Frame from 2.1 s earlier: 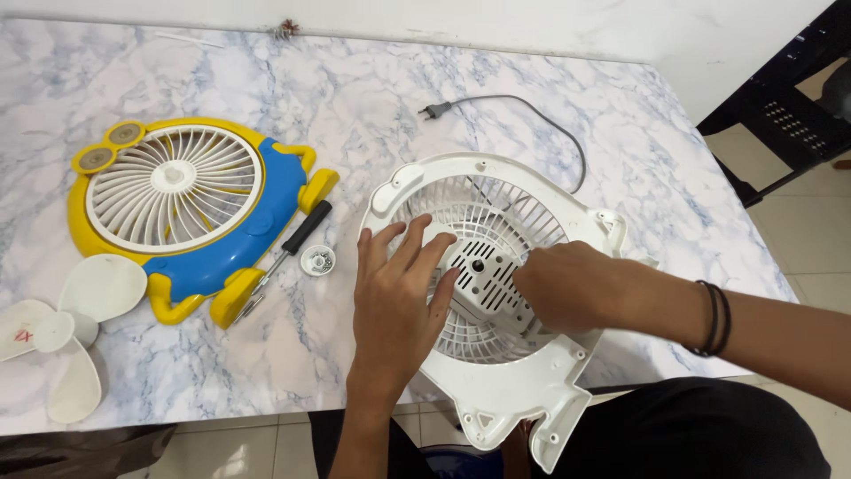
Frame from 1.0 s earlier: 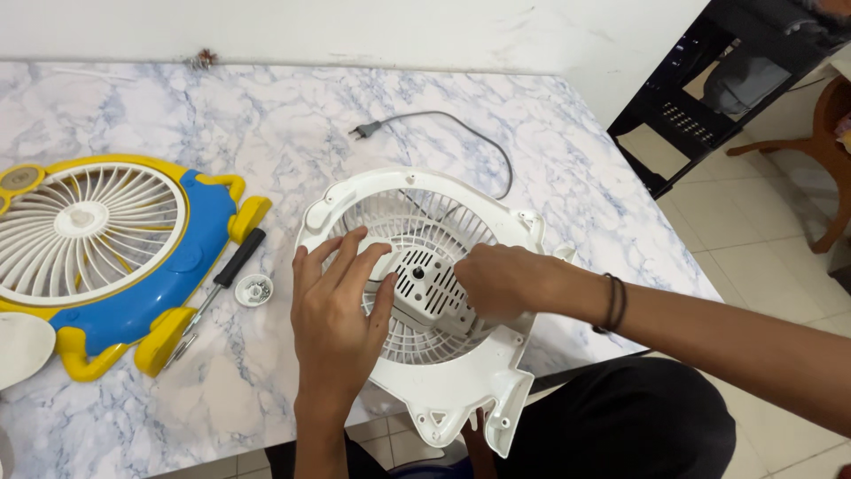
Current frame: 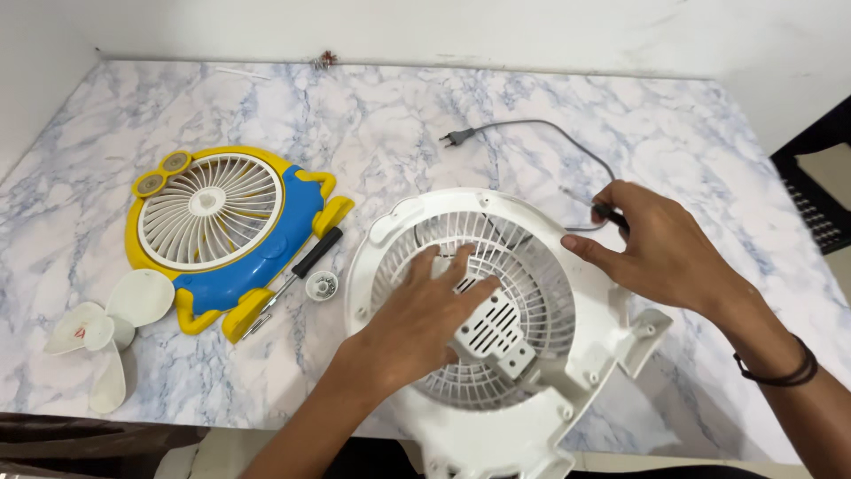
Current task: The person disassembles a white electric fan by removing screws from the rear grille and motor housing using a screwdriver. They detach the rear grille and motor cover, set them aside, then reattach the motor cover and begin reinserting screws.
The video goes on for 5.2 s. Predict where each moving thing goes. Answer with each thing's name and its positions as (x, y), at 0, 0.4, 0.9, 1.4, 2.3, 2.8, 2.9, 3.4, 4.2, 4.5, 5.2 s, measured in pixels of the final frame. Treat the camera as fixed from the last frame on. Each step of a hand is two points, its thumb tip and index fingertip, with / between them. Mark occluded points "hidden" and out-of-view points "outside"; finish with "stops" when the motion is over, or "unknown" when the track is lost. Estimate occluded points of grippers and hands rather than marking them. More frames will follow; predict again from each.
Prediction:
white fan rear housing with grille and motor: (479, 313) (482, 305) (481, 300) (481, 301) (483, 301) (482, 303) (482, 303) (477, 311) (481, 320) (474, 324) (461, 365)
small black-handled screwdriver: (598, 209) (581, 234) (604, 256) (606, 262) (606, 263) (604, 265) (602, 264) (591, 246) (597, 255) (605, 251) (603, 351)
left hand: (445, 355)/(497, 276) (456, 321)/(506, 294) (457, 320)/(509, 290) (460, 326)/(510, 294) (463, 321)/(511, 291) (457, 330)/(510, 291) (458, 333)/(508, 291) (482, 326)/(517, 311) (476, 333)/(519, 318) (441, 347)/(509, 320) (359, 348)/(353, 289)
right hand: (560, 242)/(599, 225) (545, 274)/(577, 248) (561, 285)/(591, 266) (562, 288)/(591, 273) (564, 288)/(594, 276) (562, 290)/(594, 280) (564, 290)/(596, 280) (555, 278)/(594, 277) (572, 278)/(595, 272) (585, 284)/(607, 270) (556, 338)/(553, 325)

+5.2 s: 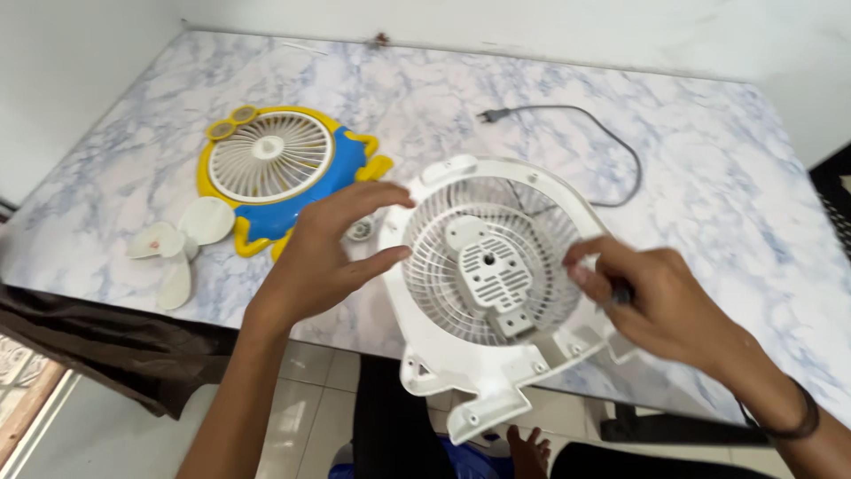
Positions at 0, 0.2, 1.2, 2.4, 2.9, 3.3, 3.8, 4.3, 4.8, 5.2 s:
white fan rear housing with grille and motor: (492, 269) (478, 255) (526, 267) (494, 266) stops
small black-handled screwdriver: (618, 289) (586, 294) hidden (650, 198) (638, 246) (632, 224) (620, 232) hidden hidden hidden
small metal screw: hidden hidden (265, 250) (504, 234) (479, 232) (467, 256) hidden hidden hidden hidden
left hand: (403, 257)/(404, 204) (298, 242)/(290, 213) (295, 249)/(286, 236) (496, 244)/(502, 234) (476, 241)/(482, 226) (471, 264)/(475, 253) (467, 270)/(470, 271) (467, 275)/(468, 275) (461, 269)/(467, 272) (459, 270)/(467, 270)
right hand: (576, 273)/(575, 264) (550, 292)/(540, 275) (595, 273)/(601, 266) (657, 217)/(651, 201) (642, 257)/(639, 243) (628, 236)/(634, 220) (621, 246)/(625, 231) (622, 280)/(612, 238) (631, 276)/(624, 240) (630, 277)/(625, 239)

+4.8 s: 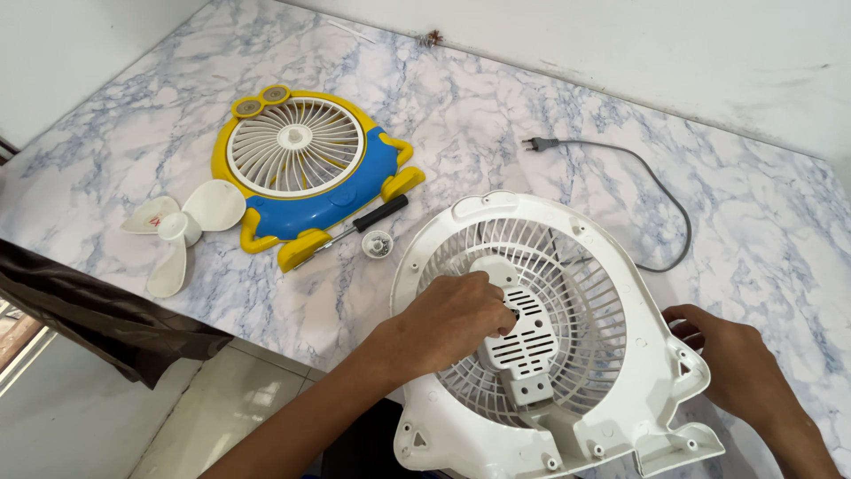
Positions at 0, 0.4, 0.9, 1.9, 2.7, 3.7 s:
left hand: (491, 328)/(497, 332) (488, 328)/(496, 330) (496, 326)/(509, 322) (482, 341)/(493, 323) (494, 359)/(507, 350) (494, 357)/(497, 357)
right hand: (669, 362)/(667, 320) (667, 361)/(667, 318) (674, 269)/(661, 255) (643, 328)/(652, 271) (644, 338)/(655, 282) (640, 340)/(649, 287)

